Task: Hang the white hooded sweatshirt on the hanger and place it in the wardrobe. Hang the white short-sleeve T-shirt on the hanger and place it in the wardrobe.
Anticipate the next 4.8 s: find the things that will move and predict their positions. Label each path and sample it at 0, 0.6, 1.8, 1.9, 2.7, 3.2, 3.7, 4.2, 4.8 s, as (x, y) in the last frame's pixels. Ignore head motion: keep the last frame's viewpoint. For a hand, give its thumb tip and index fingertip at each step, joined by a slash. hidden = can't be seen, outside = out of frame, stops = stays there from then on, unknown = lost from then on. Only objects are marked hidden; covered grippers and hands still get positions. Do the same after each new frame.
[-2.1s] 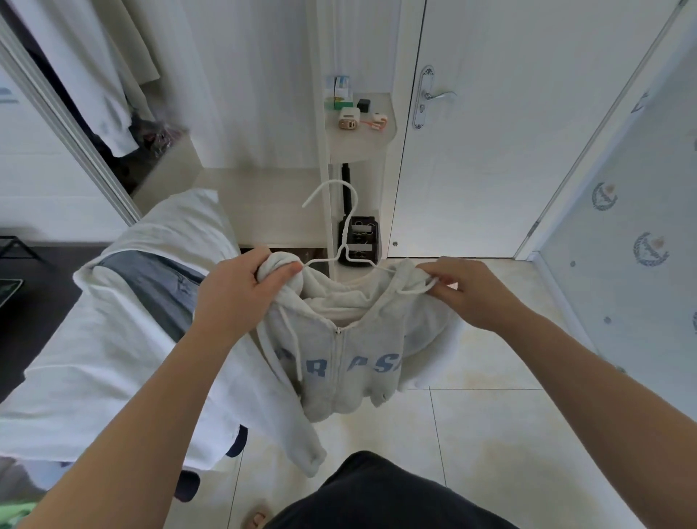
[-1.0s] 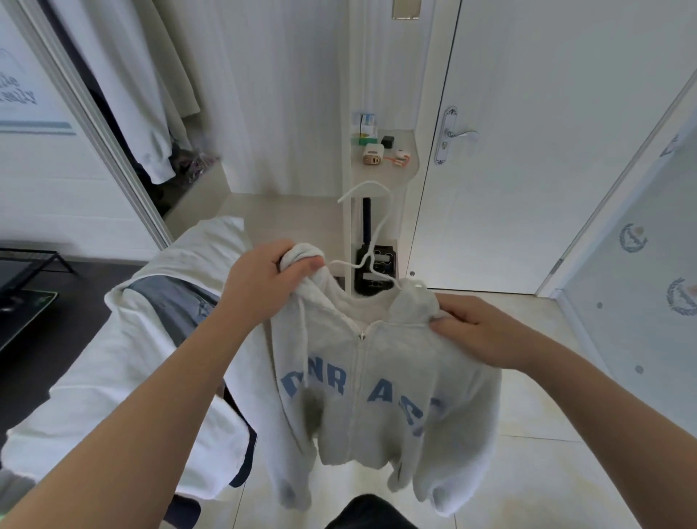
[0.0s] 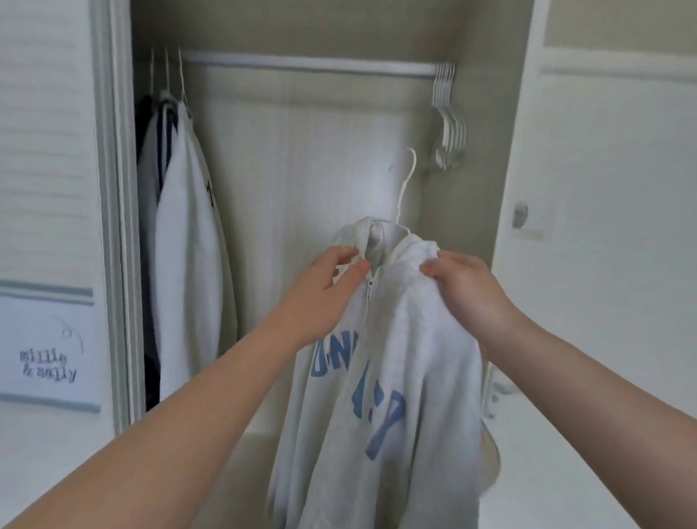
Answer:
white zip hoodie with blue letters: (387, 393) (326, 262) (302, 213) (298, 214) (226, 216) (218, 214) (224, 217) hidden hidden
white wire hanger: (399, 221) (326, 99) (312, 95) (311, 94) (217, 99) (211, 101) (205, 92) hidden hidden
left hand: (363, 259)/(361, 250) (351, 198)/(331, 182) (279, 173)/(275, 173) (274, 174)/(269, 175) (196, 178)/(197, 182) (181, 180)/(177, 173) outside unknown
right hand: (417, 266)/(418, 277) (337, 125)/(330, 129) (300, 128)/(311, 136) (298, 124)/(304, 135) (206, 123)/(206, 118) (189, 116)/(201, 102) (15, 215)/outside unknown

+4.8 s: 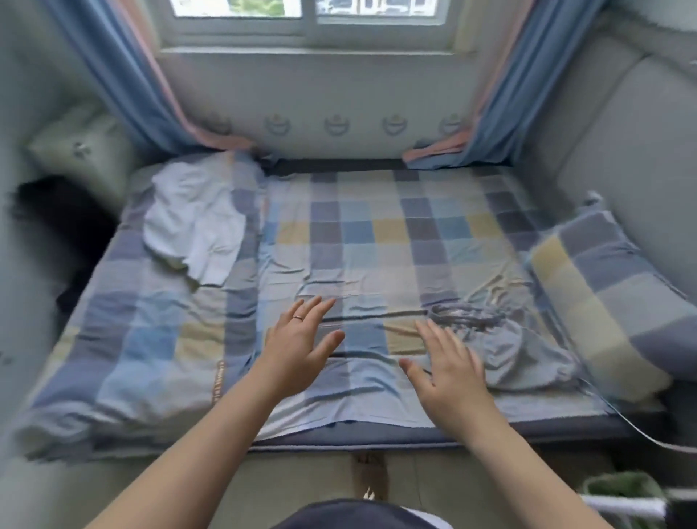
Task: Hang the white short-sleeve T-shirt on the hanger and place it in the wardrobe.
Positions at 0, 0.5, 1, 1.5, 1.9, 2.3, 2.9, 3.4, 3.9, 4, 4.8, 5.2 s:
white crew-neck shirt with red embroidery: (196, 221) (196, 221) (196, 221) (196, 221) (197, 230) (178, 240) (172, 285) (223, 300) (314, 297) (323, 289) (268, 296) (305, 300)
left hand: (338, 331)/(331, 297) (214, 323)/(206, 319) (136, 308)/(136, 303) (162, 284)/(156, 269) (171, 276)/(159, 259) (173, 274)/(163, 258) (149, 253)/(150, 255) (204, 214)/(208, 212) (274, 251)/(261, 248) (266, 242)/(260, 251) (255, 186)/(266, 191) (251, 232)/(246, 234)
right hand: (410, 356)/(418, 312) (264, 309)/(266, 283) (173, 286)/(181, 270) (165, 278)/(161, 262) (182, 265)/(175, 268) (181, 251)/(167, 252) (186, 255)/(196, 247) (219, 255)/(221, 266) (269, 187)/(265, 196) (290, 173)/(282, 180) (278, 270)/(279, 280) (297, 232)/(292, 239)

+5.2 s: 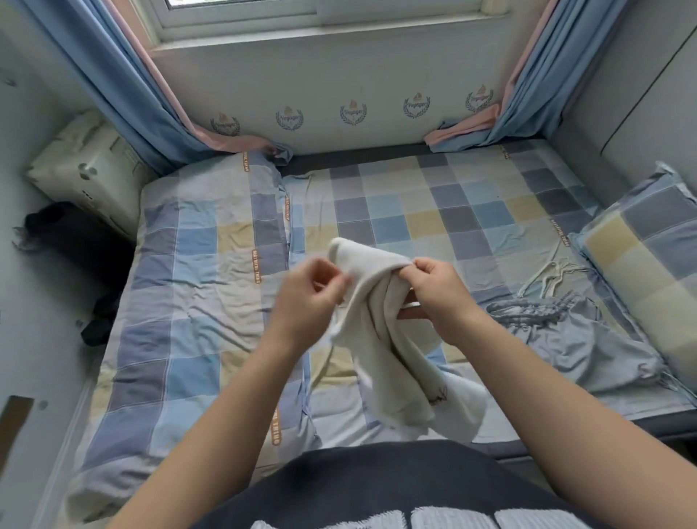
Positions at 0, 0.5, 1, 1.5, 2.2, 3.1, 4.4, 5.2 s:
white crew-neck shirt with red embroidery: (392, 338) (397, 290) (375, 341) (419, 339) (411, 360) (418, 305) (417, 302) (362, 319)
left hand: (346, 279)/(341, 282) (404, 291)/(407, 307) (345, 270)/(354, 276) (354, 328)/(342, 330) (398, 325)/(393, 313) (379, 244)/(385, 259) (364, 264)/(339, 261) (338, 263)/(339, 257)
right hand: (398, 271)/(396, 283) (436, 220)/(426, 218) (393, 339)/(398, 338) (440, 291)/(425, 295) (477, 290)/(463, 291) (437, 240)/(429, 237) (424, 263)/(427, 273) (440, 274)/(457, 255)

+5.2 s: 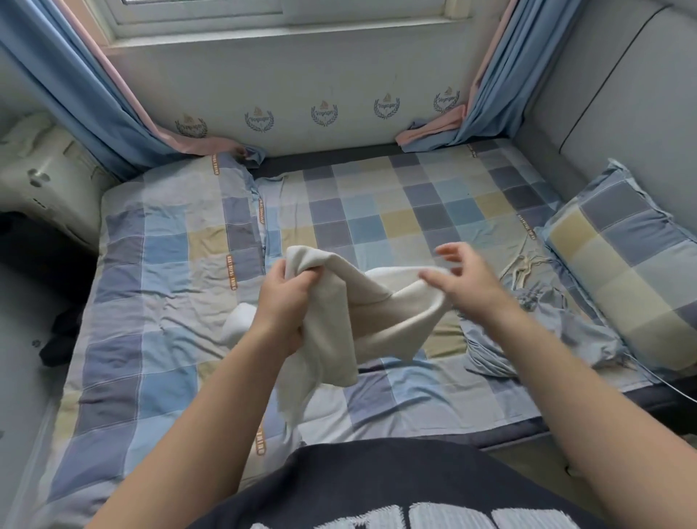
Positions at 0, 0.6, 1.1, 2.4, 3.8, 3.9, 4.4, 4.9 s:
white crew-neck shirt with red embroidery: (343, 322) (390, 326) (427, 343) outside hidden hidden hidden hidden
left hand: (317, 267)/(317, 261) (364, 299)/(356, 277) (364, 282)/(363, 305) outside unknown
right hand: (418, 272)/(433, 253) (397, 258)/(380, 264) (462, 279)/(460, 260) unknown

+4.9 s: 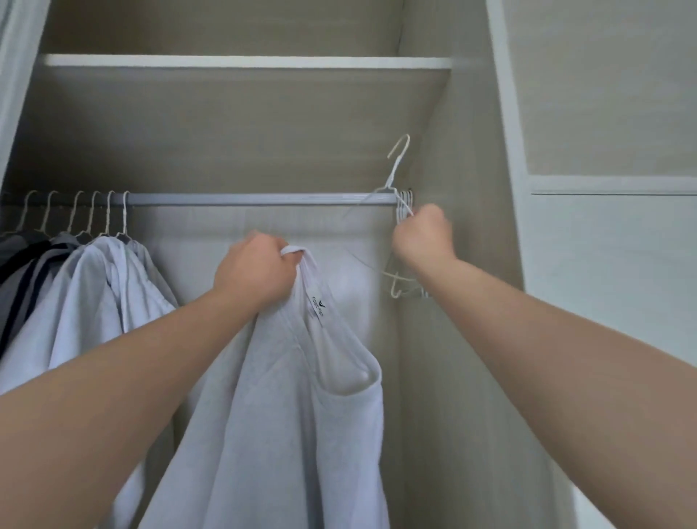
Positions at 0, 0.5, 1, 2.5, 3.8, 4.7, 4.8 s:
white crew-neck shirt with red embroidery: (294, 404) outside hidden hidden hidden hidden hidden
white wire hanger: (389, 191) outside hidden hidden hidden hidden hidden
left hand: (294, 248)/(282, 273) (391, 290)/(380, 343) unknown
right hand: (412, 223)/(412, 223) outside unknown

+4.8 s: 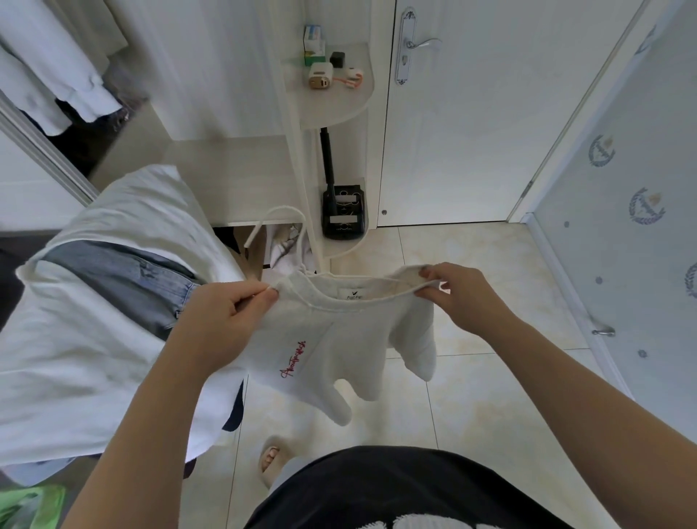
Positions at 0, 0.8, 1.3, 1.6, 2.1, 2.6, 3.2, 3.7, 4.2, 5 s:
white crew-neck shirt with red embroidery: (338, 333) (376, 359) (382, 364) (363, 340) (377, 348) (375, 345) (360, 351) (381, 363) (327, 333) (335, 325)
white wire hanger: (303, 269) (357, 260) (384, 264) (429, 272) (410, 258) (438, 262) (425, 279) (393, 278) (317, 223) (342, 218)
left hand: (273, 291)/(273, 314) (285, 270)/(298, 268) (314, 270)/(329, 267) (234, 241)/(250, 243) (308, 267)/(311, 245) (279, 274)/(283, 267) (253, 264)/(271, 265) (284, 273)/(294, 272) (219, 264)/(229, 268) (228, 252)/(240, 253)
right hand: (417, 291)/(425, 289) (383, 280)/(380, 291) (363, 263)/(375, 289) (408, 270)/(430, 295) (389, 254)/(399, 281) (415, 258)/(425, 288) (406, 280)/(412, 303) (380, 286)/(382, 294) (442, 294)/(456, 299) (416, 249)/(415, 247)

